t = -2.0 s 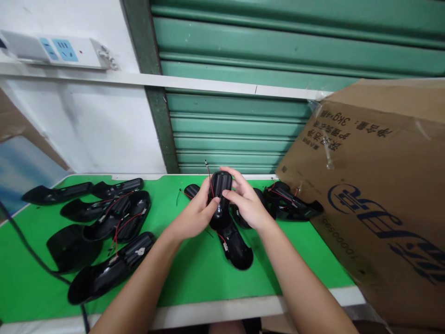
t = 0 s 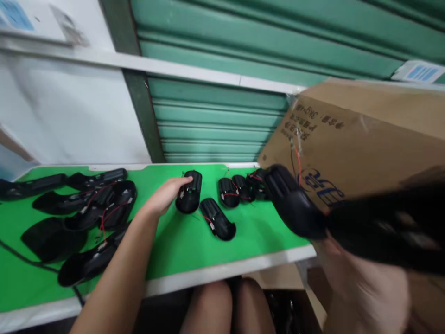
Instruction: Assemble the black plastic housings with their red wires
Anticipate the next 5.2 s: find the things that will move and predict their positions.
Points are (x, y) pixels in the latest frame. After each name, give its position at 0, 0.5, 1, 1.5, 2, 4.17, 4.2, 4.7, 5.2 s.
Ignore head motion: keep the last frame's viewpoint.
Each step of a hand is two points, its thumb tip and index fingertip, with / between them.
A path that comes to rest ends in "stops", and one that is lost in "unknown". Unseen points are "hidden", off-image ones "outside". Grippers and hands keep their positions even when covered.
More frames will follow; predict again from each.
black plastic housing with red wire: (189, 192) (202, 215) (203, 219) (204, 216) (191, 194) hidden hidden hidden hidden
left hand: (195, 179)/(191, 187) (213, 202)/(204, 207) (214, 207)/(207, 210) (213, 199)/(210, 205) (197, 182)/(194, 187) (318, 300)/(325, 301) (318, 300)/(325, 301) (231, 195)/(233, 197) (236, 175)/(236, 170)

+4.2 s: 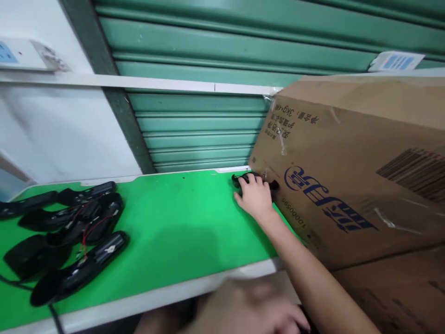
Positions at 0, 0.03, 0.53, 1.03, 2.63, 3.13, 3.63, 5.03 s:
bunch of black plastic housings: (253, 183) (253, 182) (250, 186) (242, 194) outside hidden hidden hidden
black plastic housing with red wire: (82, 271) (82, 271) (82, 271) (82, 271) (82, 271) (82, 271) (82, 271) (180, 203)
left hand: (292, 307)/(304, 309) (292, 307)/(304, 309) (216, 199)/(219, 201) (220, 178)/(221, 173) outside outside outside (171, 180)/(186, 192)
right hand: (236, 191)/(240, 181) (237, 191)/(240, 183) (237, 197)/(235, 194) (230, 207)/(228, 203) unknown

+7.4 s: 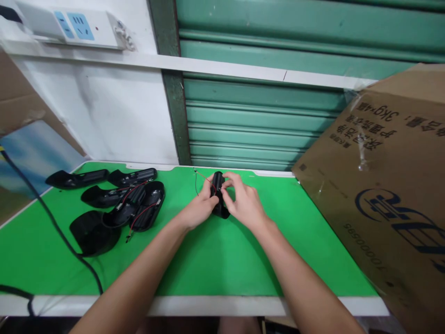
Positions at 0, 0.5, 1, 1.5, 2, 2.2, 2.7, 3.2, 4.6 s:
black plastic housing with red wire: (219, 195) (215, 191) (223, 192) (230, 193) (229, 190) (229, 190) (227, 192) (221, 197) (266, 211)
black plastic housing with red wire: (148, 206) (148, 206) (148, 206) (148, 206) (148, 206) (148, 206) (148, 206) (148, 206) (167, 202)
left hand: (221, 199)/(220, 175) (221, 199)/(217, 170) (222, 197)/(220, 174) (223, 190)/(226, 178) (222, 189)/(225, 181) (220, 190)/(224, 182) (219, 191)/(225, 184) (225, 196)/(228, 177) (208, 194)/(207, 178)
right hand: (225, 190)/(220, 175) (221, 193)/(210, 180) (232, 183)/(232, 164) (227, 191)/(223, 163) (223, 194)/(222, 165) (222, 194)/(223, 165) (222, 194)/(223, 165) (223, 189)/(221, 174) (253, 172)/(255, 164)

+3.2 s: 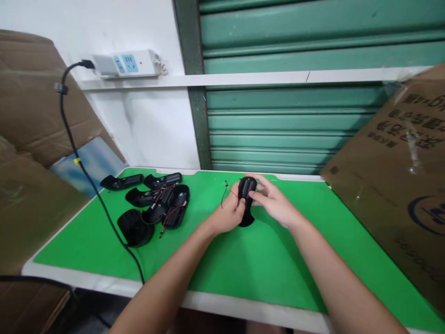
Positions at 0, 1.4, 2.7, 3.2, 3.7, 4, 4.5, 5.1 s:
black plastic housing with red wire: (246, 199) (293, 210) stops
black plastic housing with red wire: (176, 207) (193, 203) (227, 192) (246, 227) (245, 227) (241, 203) (239, 199) (236, 197)
left hand: (247, 199)/(249, 180) (230, 197)/(229, 181) (230, 192)/(224, 193) (255, 227)/(260, 217) (255, 210)/(258, 223) (242, 187)/(251, 189) (238, 182)/(243, 179) (232, 182)/(247, 181)
right hand: (246, 192)/(242, 178) (276, 175)/(278, 167) (237, 198)/(236, 179) (254, 188)/(237, 190) (255, 187)/(240, 184) (251, 183)/(260, 187) (243, 187)/(250, 187) (243, 192)/(235, 189)

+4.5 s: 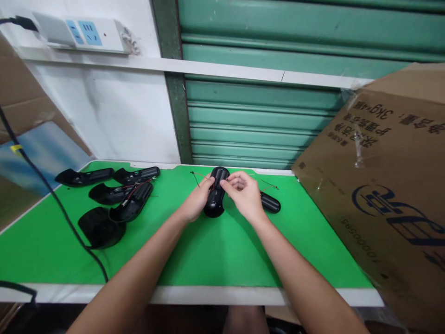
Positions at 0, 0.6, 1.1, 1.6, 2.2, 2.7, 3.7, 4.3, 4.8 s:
left hand: (217, 177)/(222, 174) (211, 177)/(226, 175) (211, 179)/(223, 183) (217, 186)/(224, 181) (223, 193)/(223, 172) (221, 193)/(223, 176) (215, 190)/(219, 175) (216, 190)/(220, 181) (220, 191)/(221, 171)
right hand: (222, 181)/(229, 181) (221, 186)/(213, 183) (220, 190)/(215, 174) (221, 189)/(219, 177) (223, 187)/(224, 180) (223, 187)/(224, 186) (223, 187)/(226, 182) (222, 192)/(221, 163) (220, 192)/(221, 164)

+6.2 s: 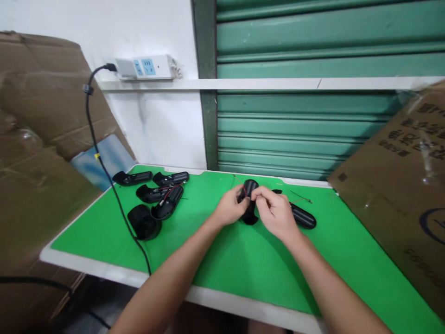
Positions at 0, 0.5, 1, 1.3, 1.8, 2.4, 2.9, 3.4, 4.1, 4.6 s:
black plastic housing with red wire: (249, 201) (256, 212) (261, 216) stops
black plastic housing with red wire: (168, 203) (166, 202) (209, 191) (236, 187) (249, 181) (249, 180) (243, 190) (242, 193) (240, 199) (256, 177)
black plastic housing with red wire: (151, 194) (151, 194) (157, 200) (188, 205) (216, 205) (216, 205) (217, 199) (214, 199) (211, 202) (220, 206)
left hand: (252, 197)/(252, 190) (251, 201)/(254, 207) unknown
right hand: (260, 197)/(251, 203) (168, 222)/(165, 220) (212, 199)/(219, 196) (231, 189)/(248, 193) (246, 176)/(260, 183) (244, 178)/(259, 183) (235, 191)/(253, 189) (240, 193)/(256, 191) (247, 194)/(254, 195) (279, 177)/(272, 179)

